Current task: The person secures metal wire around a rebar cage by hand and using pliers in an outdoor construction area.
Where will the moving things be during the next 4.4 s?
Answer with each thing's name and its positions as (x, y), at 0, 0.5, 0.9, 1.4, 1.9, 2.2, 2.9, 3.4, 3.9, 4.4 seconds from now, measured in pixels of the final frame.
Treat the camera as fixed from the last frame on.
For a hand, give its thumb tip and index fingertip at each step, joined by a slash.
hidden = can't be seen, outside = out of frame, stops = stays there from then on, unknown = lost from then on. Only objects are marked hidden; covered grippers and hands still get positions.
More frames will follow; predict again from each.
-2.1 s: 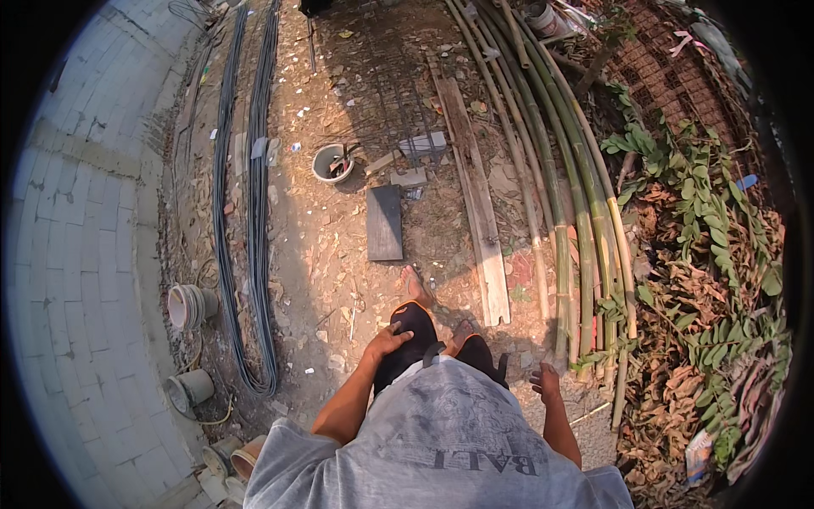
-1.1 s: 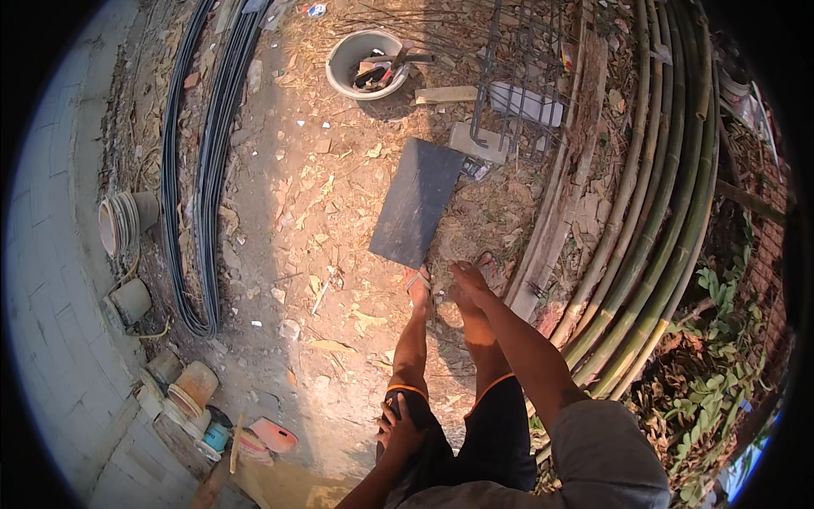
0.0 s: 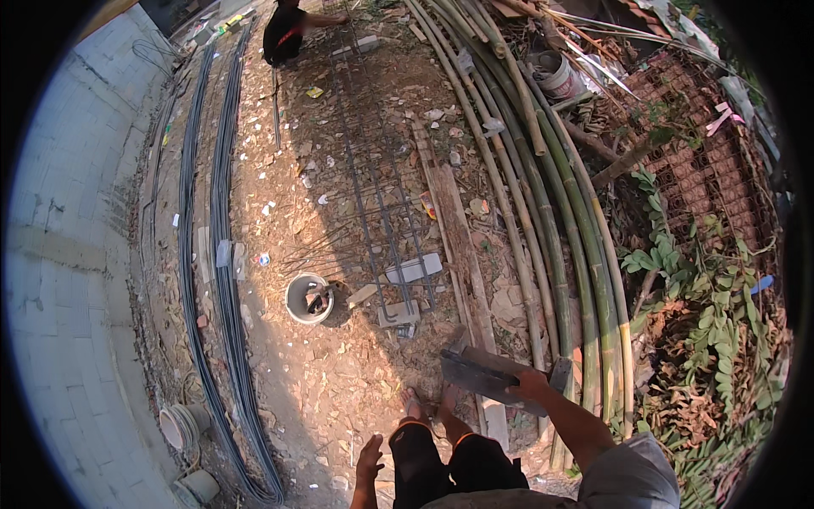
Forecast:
dark wooden stool: (500, 378) (571, 366) (560, 307) (572, 210) (546, 107) (522, 90) (468, 15) outside outside outside
left hand: (378, 440)/(375, 438) (332, 353)/(324, 359) (383, 211)/(367, 217) (399, 175)/(384, 195) (376, 137)/(370, 155) (346, 64)/(339, 81) (356, 49)/(352, 63) (323, 3)/(318, 12) (348, 7)/(348, 18) outside/(341, 5)
right hand: (507, 392)/(512, 377) (577, 385)/(591, 383) (573, 354)/(583, 358) (594, 236)/(608, 243) (566, 116)/(578, 127) (534, 96)/(549, 108) (474, 7)/(485, 12) outside outside outside

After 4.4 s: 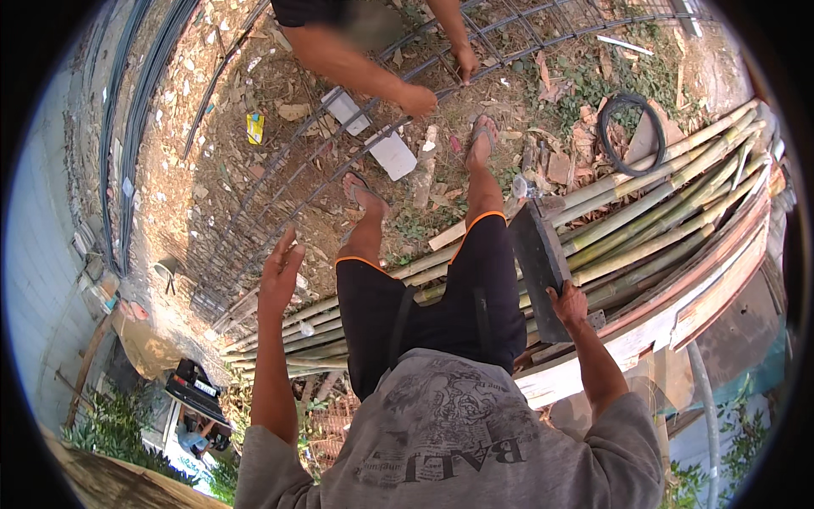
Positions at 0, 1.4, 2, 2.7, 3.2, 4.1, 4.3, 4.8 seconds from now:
dark wooden stool: (541, 268) (459, 231) (458, 211) (461, 201) (463, 194) stops
coil of dark tie wire: (632, 134) (632, 134) (632, 134) (632, 134) (632, 134) (591, 143) (559, 145) (543, 156)
left hand: (300, 248)/(292, 229) (456, 240)/(441, 238) (440, 234)/(430, 220) (321, 242)/(306, 213) (257, 239)/(248, 231) (266, 234)/(257, 229) (291, 213)/(278, 200) (300, 220)/(286, 204)
right hand: (549, 290)/(566, 290) (459, 232)/(468, 217) (441, 207)/(449, 198) (471, 193)/(473, 182) (584, 146)/(604, 147) (562, 130)/(574, 137) (509, 137)/(524, 136) (510, 126)/(521, 114)

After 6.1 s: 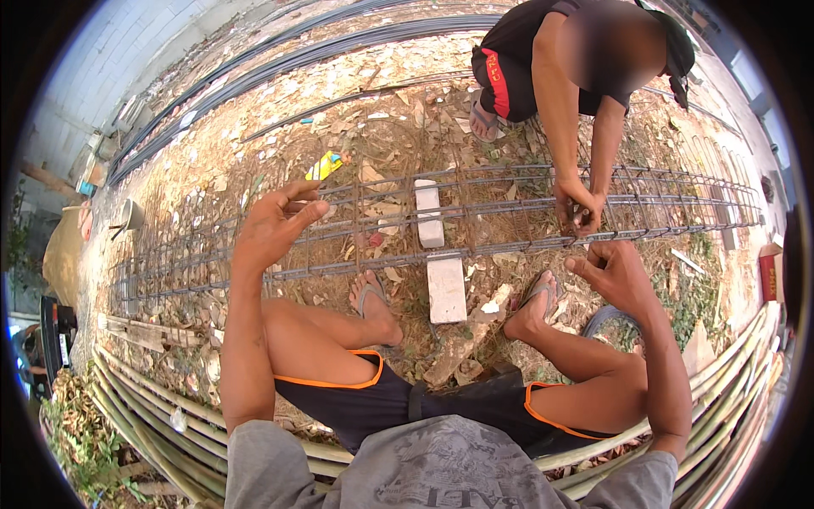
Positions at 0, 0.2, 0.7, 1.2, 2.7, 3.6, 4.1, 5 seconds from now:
left hand: (322, 210)/(312, 188) (324, 211)/(315, 191) (318, 221)/(307, 197) (327, 230)/(317, 204) (253, 181)/(259, 172) (386, 152)/(380, 146) (330, 218)/(317, 201) (280, 231)/(272, 221)
right hand: (571, 268)/(594, 277) (574, 317)/(583, 306) (599, 288)/(590, 271) (605, 300)/(582, 278) (645, 262)/(660, 236) (588, 273)/(591, 252) (588, 271)/(587, 252) (565, 278)/(567, 258)

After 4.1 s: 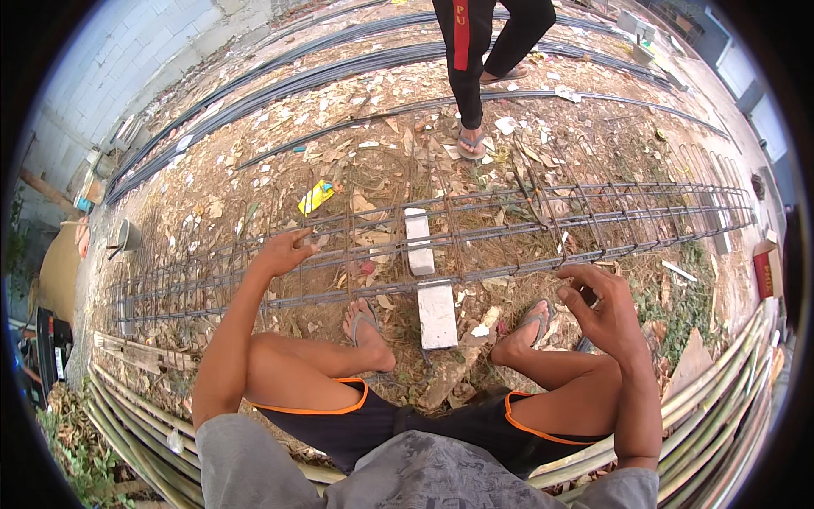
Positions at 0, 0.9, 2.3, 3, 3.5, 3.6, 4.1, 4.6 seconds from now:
black-handled pincer pliers: (371, 120) (371, 120) (371, 120) (364, 92) (606, 173) (621, 227) (527, 369) (521, 376)
left hand: (317, 250)/(305, 233) (270, 262)/(263, 252) (362, 222)/(338, 200) (360, 223)/(338, 201) (321, 186)/(325, 178) (306, 188)/(310, 177) (300, 229)/(301, 209) (287, 244)/(283, 229)
right hand: (566, 293)/(566, 275) (542, 303)/(544, 283) (401, 123)/(405, 117) (382, 99)/(388, 99) (616, 159)/(596, 155) (633, 218)/(609, 212) (523, 377)/(534, 377) (579, 373)/(586, 378)

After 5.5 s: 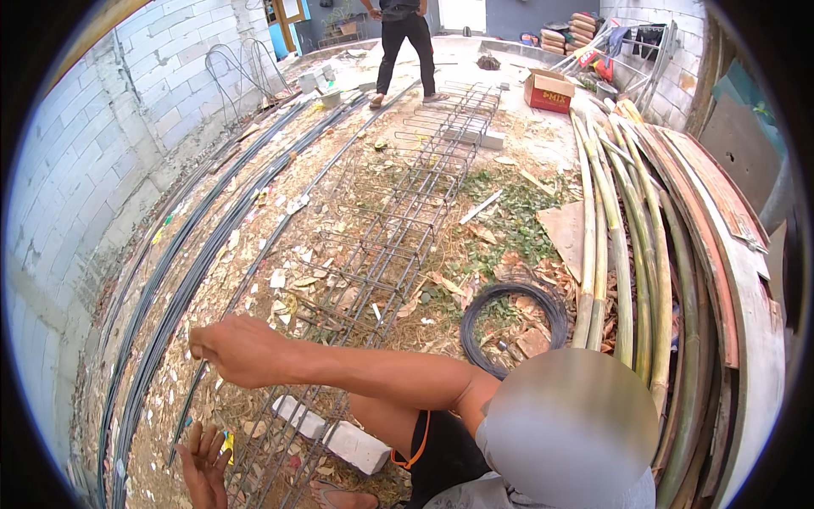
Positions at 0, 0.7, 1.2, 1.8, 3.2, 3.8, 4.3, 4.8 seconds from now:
thin piece of tie wire: (196, 363) (260, 356) (264, 334) (242, 448) (224, 426) (216, 467) (236, 497) (256, 467)
left hand: (182, 441)/(198, 424) (163, 455)/(178, 457) (167, 474)/(178, 473) (203, 433)/(212, 426) (234, 432)/(247, 423) (152, 450)/(151, 439) (150, 488)/(148, 479) (197, 442)/(200, 431)
right hand: (209, 351)/(203, 351) (285, 370)/(283, 369) (282, 334)/(269, 325) (281, 454)/(268, 452) (215, 414)/(216, 410) (239, 472)/(238, 465) (271, 489)/(291, 486) (296, 471)/(304, 466)

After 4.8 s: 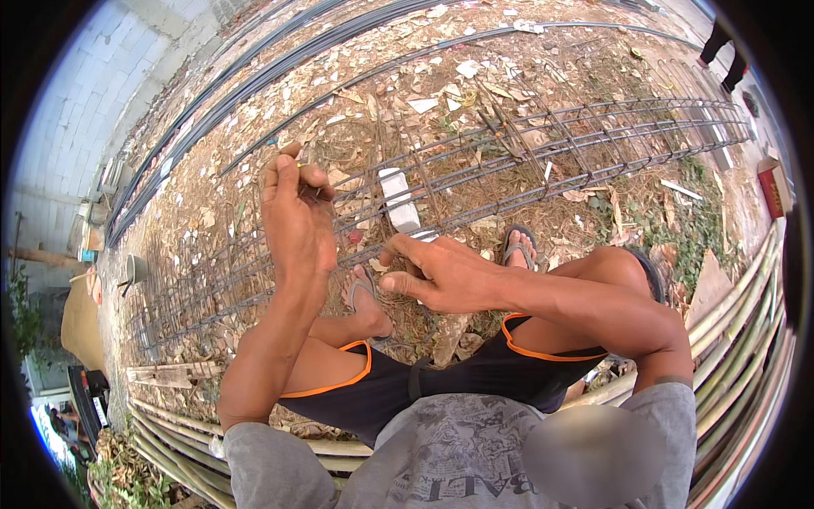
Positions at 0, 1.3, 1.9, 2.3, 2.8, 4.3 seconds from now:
thin piece of tie wire: (343, 232) hidden hidden (661, 162) (675, 181) (513, 219)
bent steel rebar stirrup: hidden (374, 149) (375, 60) (437, 54) (448, 84) (470, 160)
left hand: (285, 159)/(300, 148) (374, 124)/(371, 124) (374, 43)/(367, 42) (439, 45)/(434, 43) (448, 65)/(444, 64) (474, 145)/(465, 144)
right hand: (394, 270)/(400, 266) (499, 255)/(529, 257) (652, 151)/(647, 167) (668, 168)/(663, 171) (676, 189)/(672, 188) (515, 218)/(519, 220)

